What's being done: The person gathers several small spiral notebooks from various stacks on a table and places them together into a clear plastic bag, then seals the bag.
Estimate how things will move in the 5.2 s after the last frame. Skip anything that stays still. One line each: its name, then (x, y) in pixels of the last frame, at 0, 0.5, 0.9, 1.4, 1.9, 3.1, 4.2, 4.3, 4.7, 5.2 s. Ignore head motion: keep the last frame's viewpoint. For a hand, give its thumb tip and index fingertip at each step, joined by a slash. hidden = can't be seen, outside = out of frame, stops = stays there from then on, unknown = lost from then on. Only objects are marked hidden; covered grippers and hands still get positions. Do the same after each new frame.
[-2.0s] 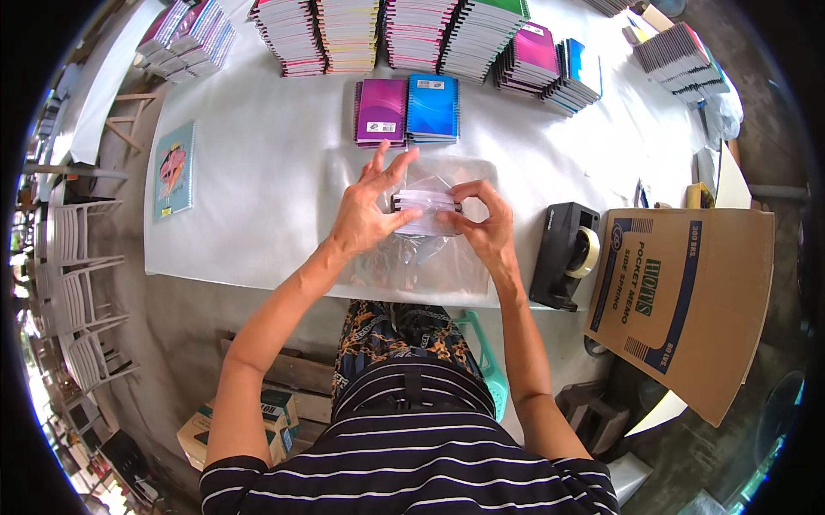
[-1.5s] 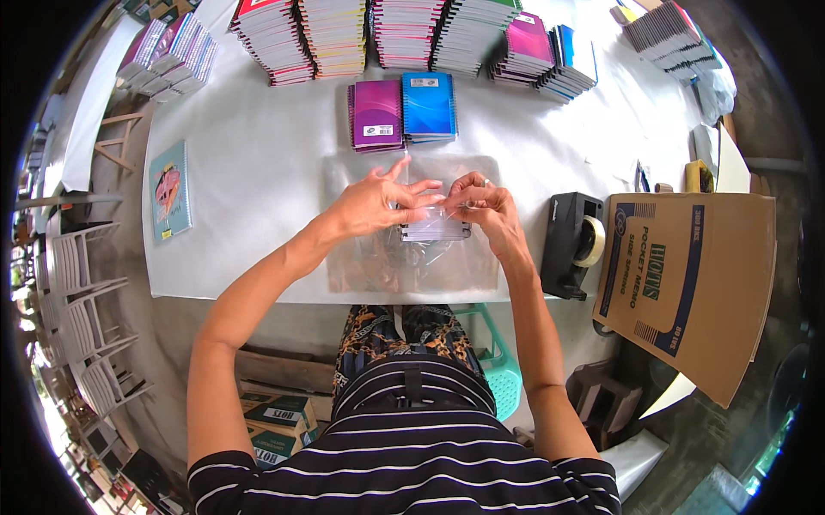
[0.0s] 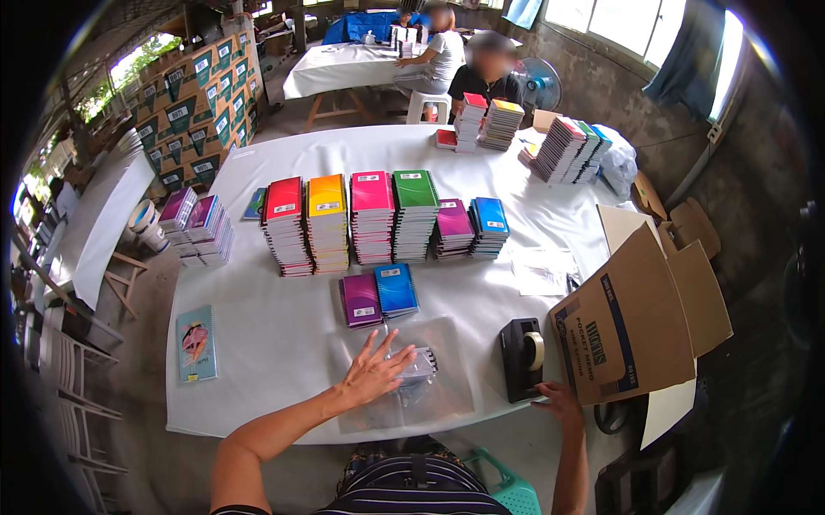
left hand: (398, 383)/(413, 354) (399, 381)/(415, 353) (399, 384)/(416, 356) (391, 378)/(412, 351) (392, 378)/(413, 351) (401, 382)/(418, 354) (422, 372)/(421, 334) (422, 371)/(422, 335) (420, 366)/(421, 333) (425, 374)/(429, 323)
right hand: (543, 386)/(539, 386) (544, 383)/(541, 383) (551, 392)/(547, 385) (544, 402)/(542, 402) (547, 400)/(543, 403) (420, 375)/(425, 389) (415, 380)/(416, 386) (415, 378)/(416, 384) (411, 372)/(424, 388) (408, 379)/(421, 391)

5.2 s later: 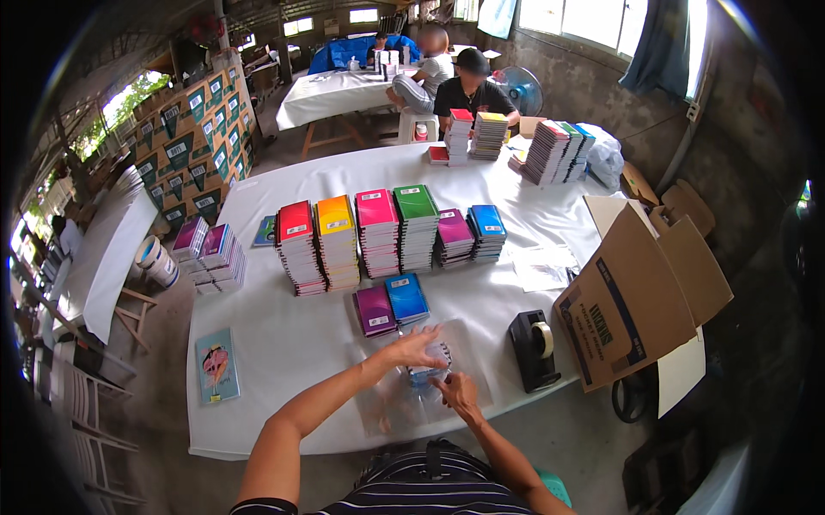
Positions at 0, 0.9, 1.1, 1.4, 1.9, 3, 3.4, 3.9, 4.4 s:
left hand: (442, 372)/(440, 326) (424, 372)/(396, 330) (422, 364)/(389, 325) (404, 354)/(395, 320) (404, 340)/(402, 316) (407, 377)/(404, 353) (409, 376)/(408, 351) (414, 374)/(418, 352) (416, 375)/(422, 352)
right hand: (425, 381)/(439, 392) (435, 377)/(446, 344) (440, 381)/(441, 340) (461, 363)/(448, 360) (462, 348)/(463, 353) (445, 377)/(445, 347) stops

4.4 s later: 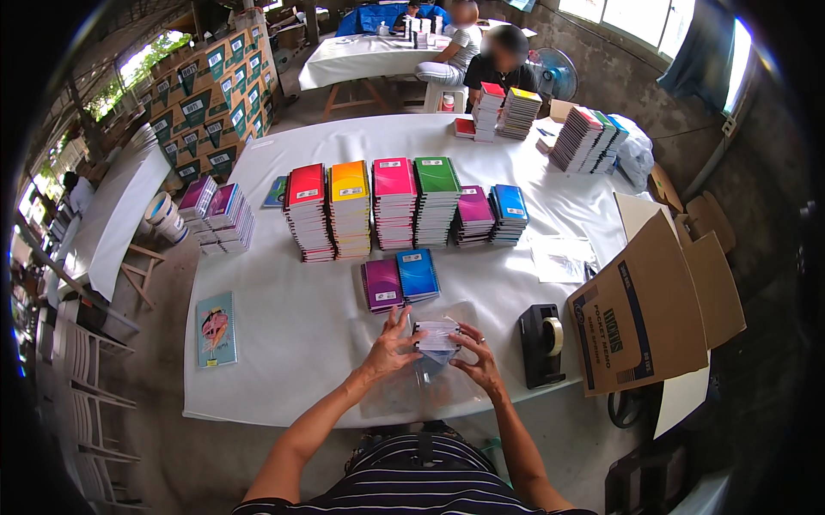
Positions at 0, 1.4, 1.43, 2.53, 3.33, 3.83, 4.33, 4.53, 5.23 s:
left hand: (420, 358)/(429, 335) (430, 359)/(437, 340) (430, 359)/(437, 340) (431, 344)/(434, 334) (436, 332)/(433, 296) (430, 336)/(433, 332) (433, 337)/(437, 331) (432, 341)/(437, 333) (426, 350)/(435, 328)
right hand: (449, 366)/(451, 337) (452, 336)/(444, 325) (454, 330)/(445, 320) (443, 341)/(447, 334) (441, 335)/(449, 325) (445, 336)/(445, 332) stops

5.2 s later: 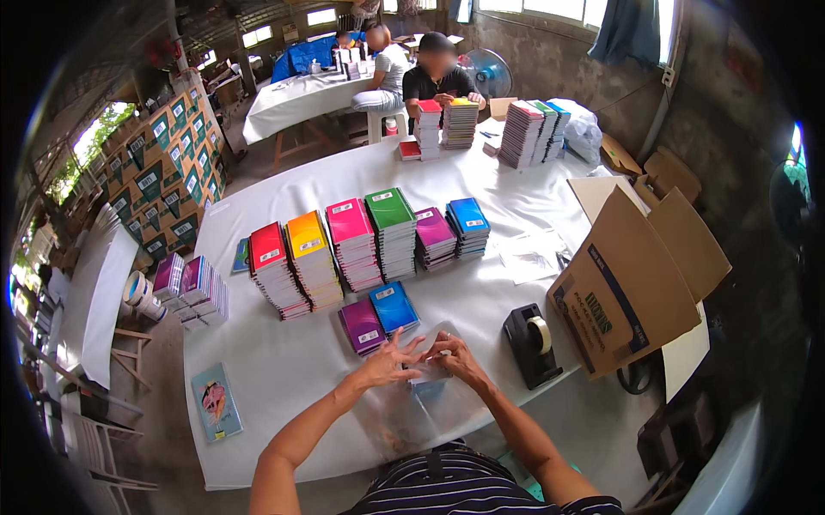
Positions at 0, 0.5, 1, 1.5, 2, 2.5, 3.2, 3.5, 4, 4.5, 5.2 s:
stack of small spiral notebooks in a clear plastic bag: (427, 370) (427, 375) (428, 374) (429, 369) (427, 369) (425, 369) (433, 367) (435, 368) (430, 364) (436, 366) (442, 380)
right hand: (433, 360)/(426, 357) (441, 378)/(427, 364) (445, 377)/(425, 368) (519, 349)/(518, 345) (556, 360)/(553, 365) (559, 378)/(564, 382) (433, 368)/(439, 381) (435, 373)/(441, 385) (435, 353)/(438, 367) (435, 376)/(437, 388) (468, 374)/(461, 384)

